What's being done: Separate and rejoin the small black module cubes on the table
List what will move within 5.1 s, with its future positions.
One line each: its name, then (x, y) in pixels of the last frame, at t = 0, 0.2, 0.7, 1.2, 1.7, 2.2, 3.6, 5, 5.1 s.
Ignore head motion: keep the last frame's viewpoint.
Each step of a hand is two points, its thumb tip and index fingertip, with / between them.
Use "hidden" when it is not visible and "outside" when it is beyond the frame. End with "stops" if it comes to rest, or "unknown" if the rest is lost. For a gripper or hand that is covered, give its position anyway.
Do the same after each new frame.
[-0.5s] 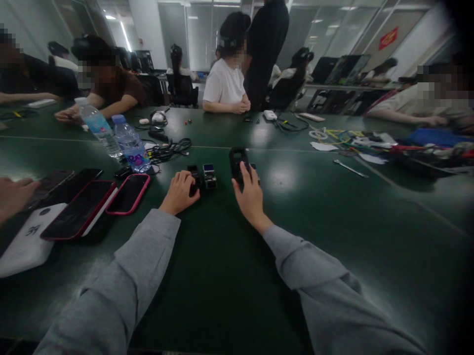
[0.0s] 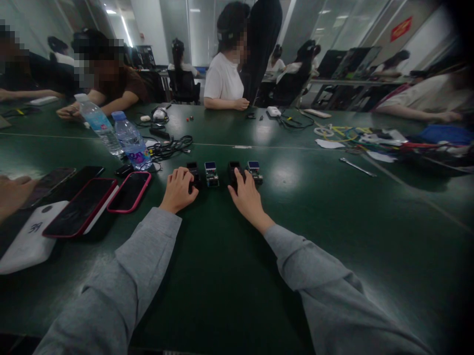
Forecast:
black module casing: (193, 175) (192, 174) (197, 174) (198, 174) stops
left hand: (193, 187)/(193, 182) (192, 187)/(193, 181) (201, 185)/(198, 181) (202, 186)/(200, 181) (202, 186)/(200, 180) (202, 187)/(200, 180) (192, 175)/(192, 174) (201, 183)/(200, 180) (201, 184)/(200, 180)
right hand: (232, 185)/(236, 168) (226, 189)/(222, 171) (219, 193)/(211, 179) (222, 186)/(215, 179) (243, 184)/(239, 172) (254, 185)/(253, 173) (254, 185)/(252, 176) (242, 192)/(237, 175) (241, 192)/(235, 176)

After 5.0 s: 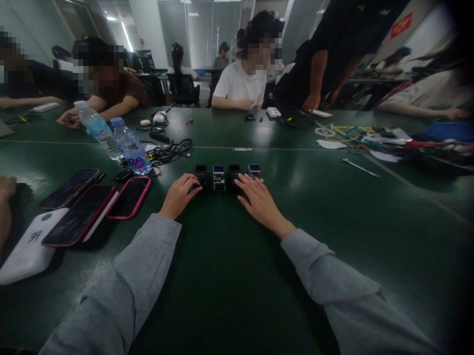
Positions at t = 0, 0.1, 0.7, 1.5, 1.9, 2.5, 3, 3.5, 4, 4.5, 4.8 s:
right hand: (242, 196)/(237, 179) (241, 196)/(235, 181) (242, 192)/(235, 182) (253, 185)/(248, 175) (251, 188)/(250, 175) (244, 193)/(237, 181) (259, 183)/(260, 173) (253, 186)/(255, 172) stops

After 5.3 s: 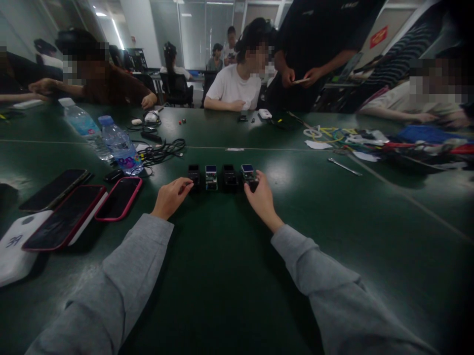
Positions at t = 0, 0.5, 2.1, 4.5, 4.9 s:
right hand: (247, 185)/(255, 171) (249, 183)/(253, 171) (301, 212)/(305, 191) unknown

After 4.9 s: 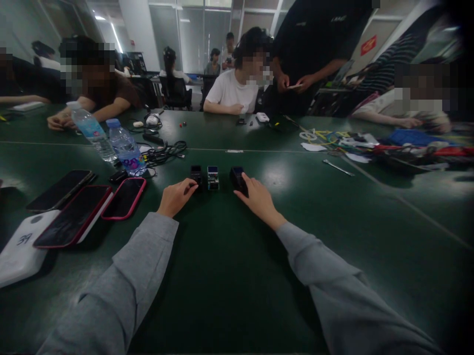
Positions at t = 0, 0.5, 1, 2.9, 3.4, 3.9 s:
circuit module with small screen: (213, 177) (213, 178) (219, 181) (340, 221) hidden hidden
right hand: (237, 191)/(244, 174) (218, 193)/(219, 174) (217, 196)/(218, 181) (320, 224)/(325, 208) unknown

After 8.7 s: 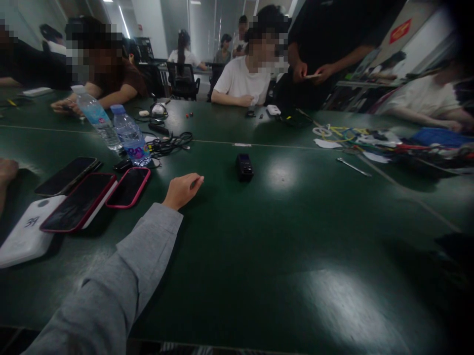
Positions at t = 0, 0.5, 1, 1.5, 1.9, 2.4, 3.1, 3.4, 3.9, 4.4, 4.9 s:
black module casing: hidden hidden (375, 251) (218, 181) (215, 174) (211, 172) (211, 173) (211, 172) stops
left hand: (203, 180)/(200, 183) (203, 180)/(200, 183) (204, 181)/(201, 184) (204, 180)/(204, 176) (216, 192)/(217, 180) (213, 187)/(208, 181) (213, 189)/(207, 183) (212, 188)/(207, 181) (211, 187)/(208, 181) stops

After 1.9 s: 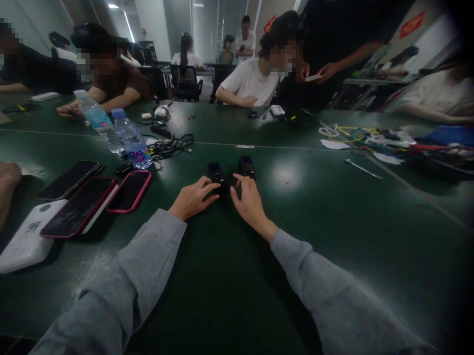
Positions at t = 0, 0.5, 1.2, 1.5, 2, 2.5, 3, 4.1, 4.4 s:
black module casing: (216, 177) (212, 176) (212, 177) (213, 176) (213, 175) (213, 176) (214, 173) (194, 175) (193, 177)
black module casing: (247, 168) (247, 170) (247, 172) (244, 173) (240, 174) (240, 174) (242, 173) (250, 174) (250, 175)
left hand: (217, 197)/(218, 184) (214, 191)/(209, 185) (214, 193)/(208, 186) (213, 192)/(208, 184) (213, 191)/(210, 185) (212, 192)/(211, 185) (213, 191)/(213, 185) (197, 185)/(194, 182) (196, 179)/(191, 184)
right hand: (235, 188)/(234, 175) (250, 183)/(251, 176) (247, 183)/(249, 178) (243, 185)/(245, 182) (239, 187)/(241, 183) (239, 187)/(241, 183) (242, 185)/(245, 181) (248, 183)/(255, 179) (248, 186)/(256, 172)

